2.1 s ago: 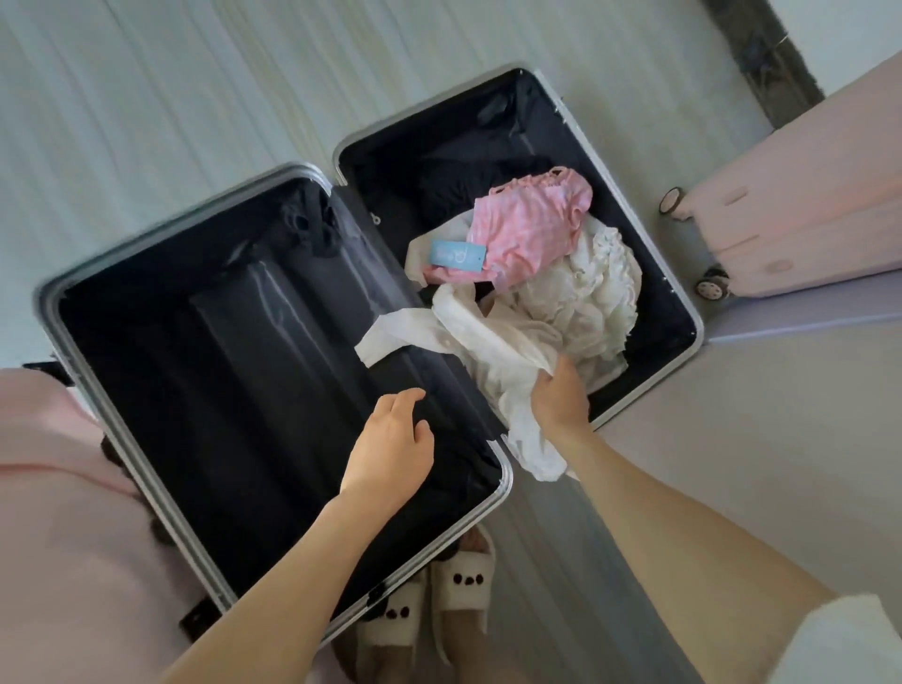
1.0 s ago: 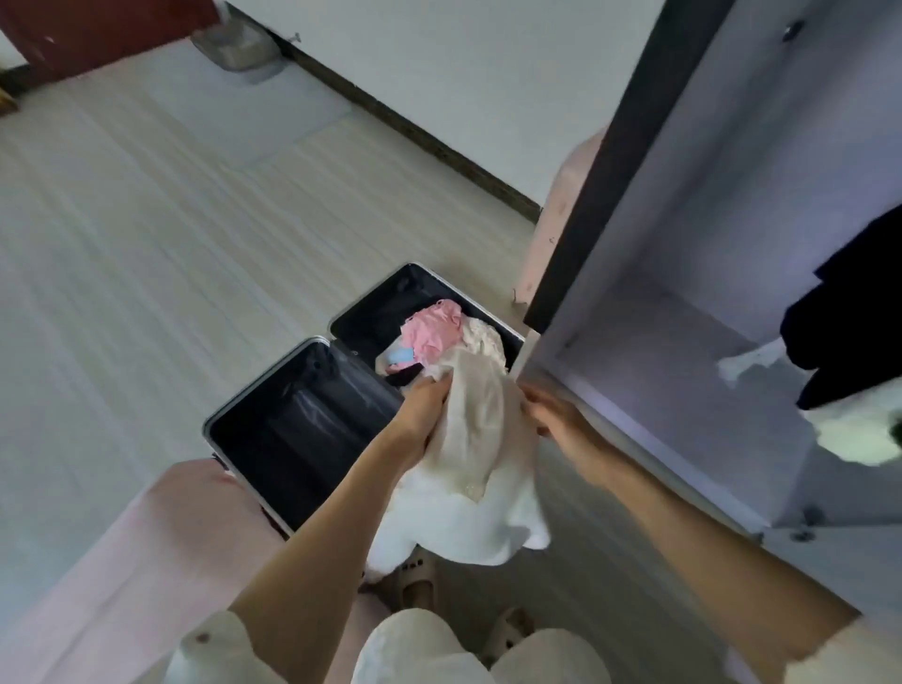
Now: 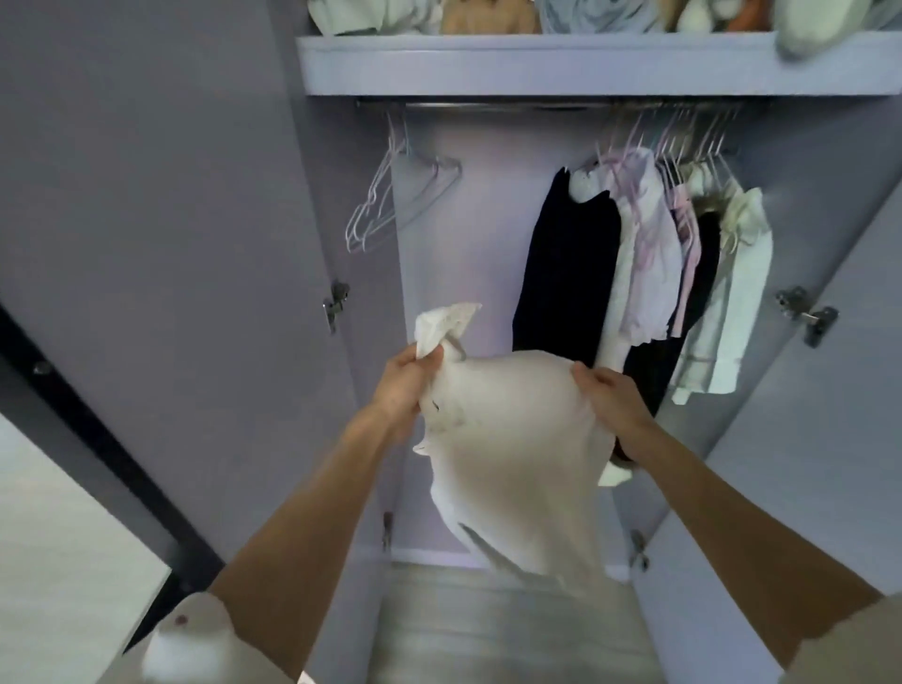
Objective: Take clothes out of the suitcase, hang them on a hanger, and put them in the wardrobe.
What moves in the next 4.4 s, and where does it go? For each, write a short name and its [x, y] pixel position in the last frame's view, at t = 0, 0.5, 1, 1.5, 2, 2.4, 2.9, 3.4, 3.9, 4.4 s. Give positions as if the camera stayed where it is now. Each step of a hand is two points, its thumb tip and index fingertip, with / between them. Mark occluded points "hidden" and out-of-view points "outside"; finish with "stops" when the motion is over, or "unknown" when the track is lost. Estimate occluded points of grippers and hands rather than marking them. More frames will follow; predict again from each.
white long-sleeved top: [514, 451] [439, 402] [441, 329] [370, 325] [374, 337] [374, 337] [380, 343] [415, 351] [426, 389] [410, 396]
light blue hanger: [409, 197] [409, 197] [409, 197] [409, 197] [408, 196] [406, 190] [446, 204] [534, 316] [477, 326] [473, 266]
left hand: [441, 349]/[452, 347] [457, 293]/[460, 305] [411, 293]/[400, 292] [370, 257]/[358, 248] [375, 264]/[368, 258] [376, 268]/[371, 256] [388, 273]/[382, 274] [418, 309]/[420, 308] [419, 333]/[425, 332] [405, 331]/[420, 334]
right hand: [568, 366]/[562, 380] [492, 259]/[483, 265] [474, 241]/[471, 252] [385, 213]/[379, 205] [386, 200]/[381, 194] [391, 200]/[383, 199] [439, 205]/[436, 208] [486, 282]/[493, 290] [522, 306]/[518, 308] [489, 255]/[481, 252]

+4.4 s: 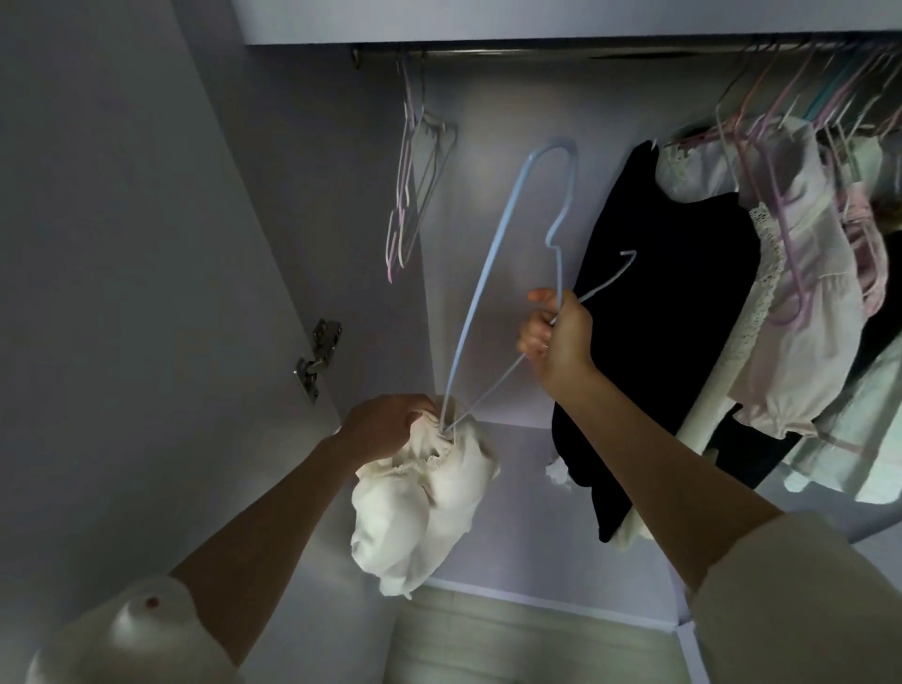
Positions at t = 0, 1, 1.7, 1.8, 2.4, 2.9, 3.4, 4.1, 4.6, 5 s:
white long-sleeved top: [419, 501] [418, 477] [448, 459] [461, 451] [479, 433] [477, 462] [487, 460] [470, 467] [545, 486] [613, 423]
light blue hanger: [514, 289] [449, 333] [500, 371] [514, 350] [548, 352] [529, 341] [523, 339] [504, 325] [545, 350] [627, 250]
left hand: [414, 403]/[437, 403] [419, 339]/[434, 325] [406, 389]/[387, 381] [388, 380]/[377, 366] [378, 331]/[393, 333] [416, 357]/[419, 356] [454, 348]/[446, 345] [409, 327]/[404, 330] [494, 359]/[475, 332] [529, 292]/[524, 259]
right hand: [542, 302]/[531, 302] [497, 298]/[481, 304] [546, 317]/[535, 348] [564, 306]/[550, 336] [583, 317]/[582, 327] [553, 293]/[554, 312] [532, 286]/[538, 315] [595, 370]/[592, 354] [635, 408]/[640, 409] [645, 319]/[650, 343]

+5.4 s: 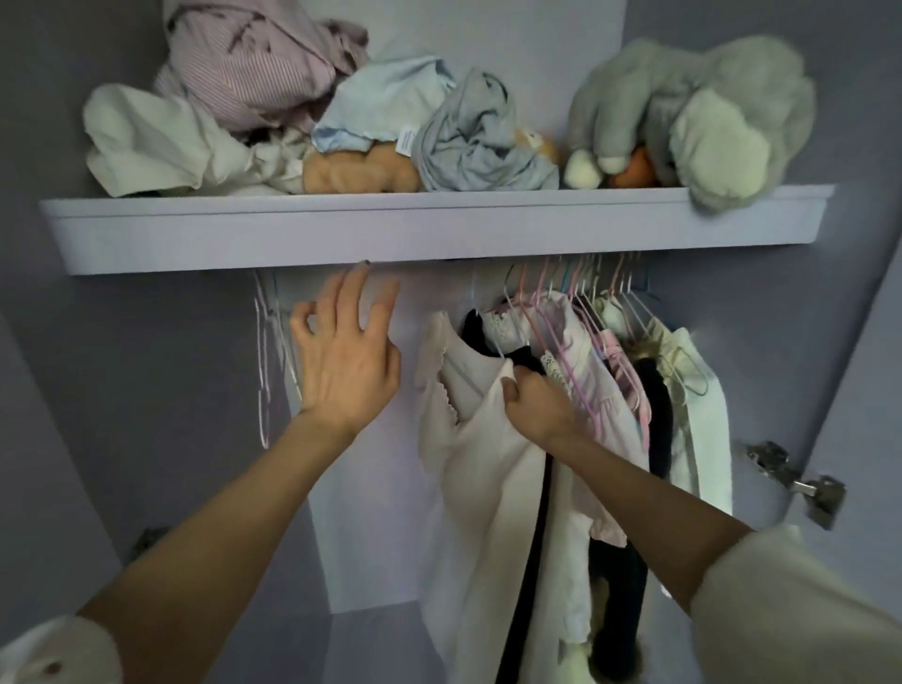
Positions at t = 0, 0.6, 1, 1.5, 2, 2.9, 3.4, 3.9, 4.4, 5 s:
white long-sleeved top: [476, 487] [498, 466] [490, 474] stops
light blue hanger: [476, 324] [504, 328] [495, 309] stops
left hand: [372, 338]/[383, 281] [386, 317]/[402, 232] [383, 368]/[387, 292] outside/[301, 638] unknown
right hand: [508, 374]/[517, 380] [521, 374]/[525, 383] [520, 408]/[525, 382] [447, 679]/[427, 628] outside outside outside outside unknown

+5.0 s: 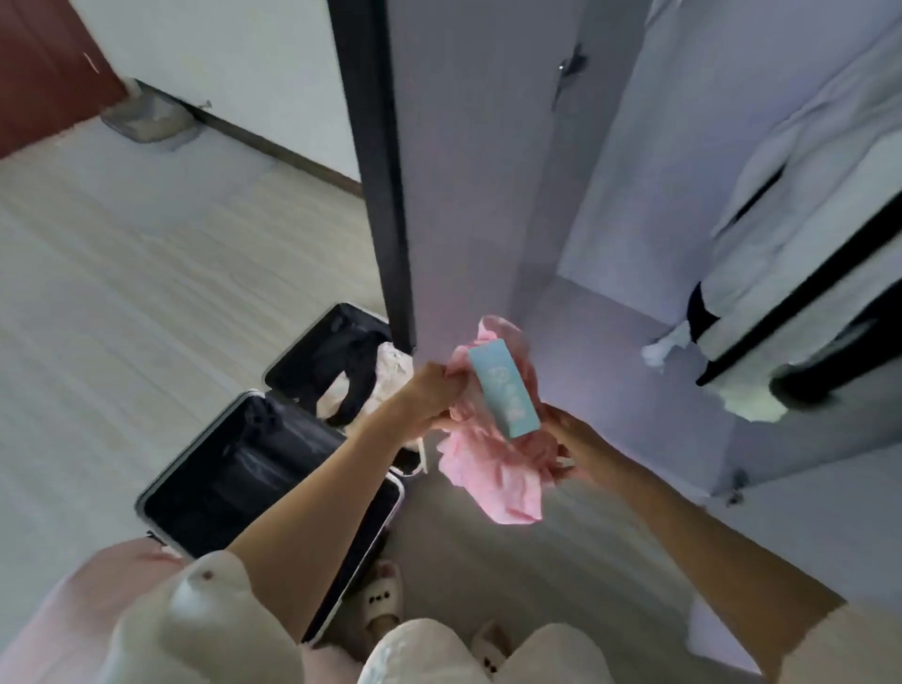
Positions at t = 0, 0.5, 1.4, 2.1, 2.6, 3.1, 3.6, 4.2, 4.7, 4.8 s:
pink checked camisole: [493, 444] [658, 332] [607, 174] [592, 166] [568, 232] [602, 260] [609, 262] [630, 205] [645, 276] [638, 264]
white hanger with metal hook: outside outside outside outside [809, 24] [818, 173] [860, 225] [753, 226] [738, 177] [749, 168]
left hand: [462, 381]/[473, 389] [655, 221]/[647, 244] outside/[622, 3] [630, 16]/outside [623, 123]/[613, 124] [650, 131]/[659, 138] [685, 86]/[693, 91] [707, 92]/[707, 104] [727, 73]/[691, 88] [718, 64]/[697, 54]
right hand: [528, 405]/[519, 418] [769, 316]/[747, 321] [732, 69]/[717, 71] outside [733, 127]/[753, 86] [763, 191]/[774, 196] [862, 191]/[842, 199] [829, 173]/[825, 209] [848, 100]/[864, 139] [871, 89]/[886, 129]

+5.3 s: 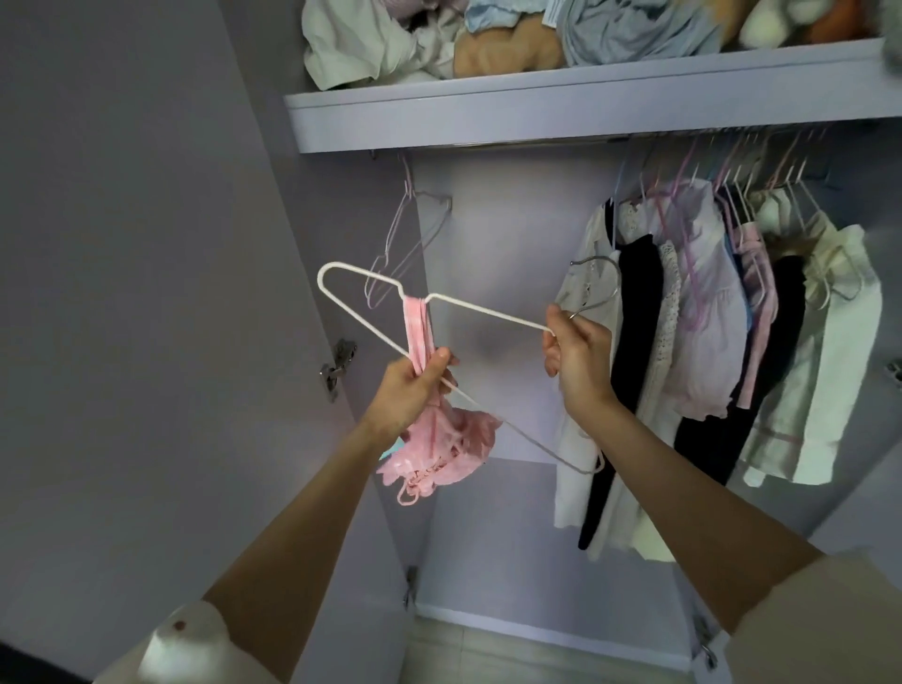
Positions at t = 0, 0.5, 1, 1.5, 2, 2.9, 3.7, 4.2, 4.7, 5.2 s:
pink checked camisole: [440, 444] [436, 560] [437, 442] [434, 507] [483, 490] [468, 493] [537, 438] [549, 340] [577, 338] [581, 338]
white hanger with metal hook: [486, 353] [487, 369] [425, 343] [415, 365] [455, 359] [451, 344] [533, 293] [567, 219] [595, 227] [584, 215]
left hand: [446, 347]/[458, 364] [443, 348]/[456, 394] [418, 317]/[443, 355] [388, 348]/[413, 380] [436, 355]/[450, 393] [413, 350]/[425, 377] [448, 290]/[433, 265] [494, 175]/[498, 92] [506, 171]/[499, 95] [487, 316]/[479, 257]
right hand: [547, 308]/[550, 345] [561, 356]/[572, 352] [441, 508]/[439, 473] [573, 453]/[559, 449] [567, 395]/[553, 382] [556, 391]/[558, 399] [579, 308]/[570, 317] [596, 231]/[589, 221] [614, 245]/[612, 237] [594, 342]/[596, 329]

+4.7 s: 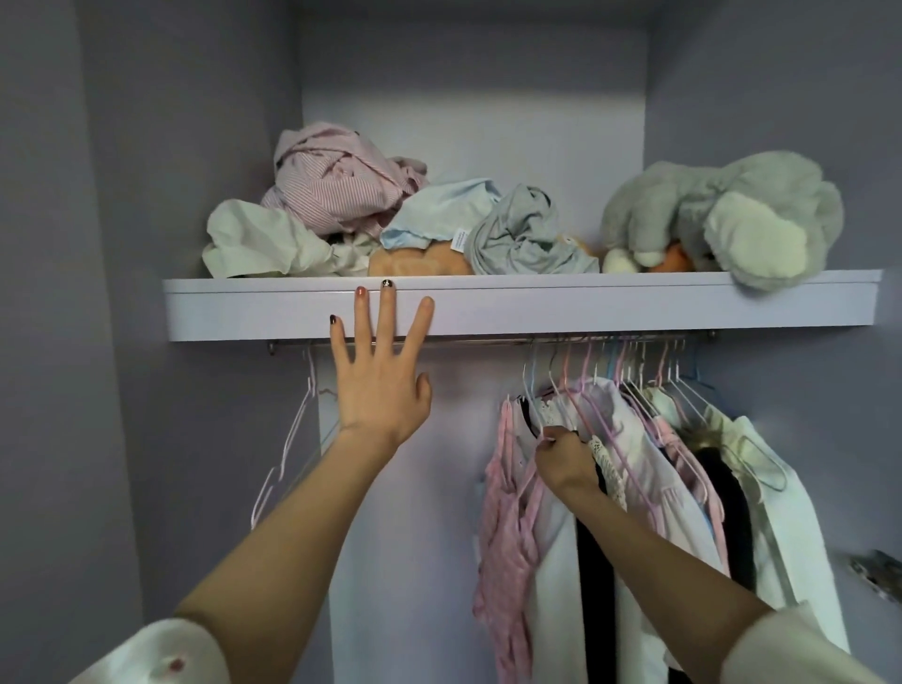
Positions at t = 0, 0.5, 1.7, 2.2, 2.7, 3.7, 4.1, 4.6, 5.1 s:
left hand: [428, 365]/[421, 291] [416, 551]/[402, 465] unknown
right hand: [547, 442]/[541, 432] [561, 575]/[556, 553] unknown

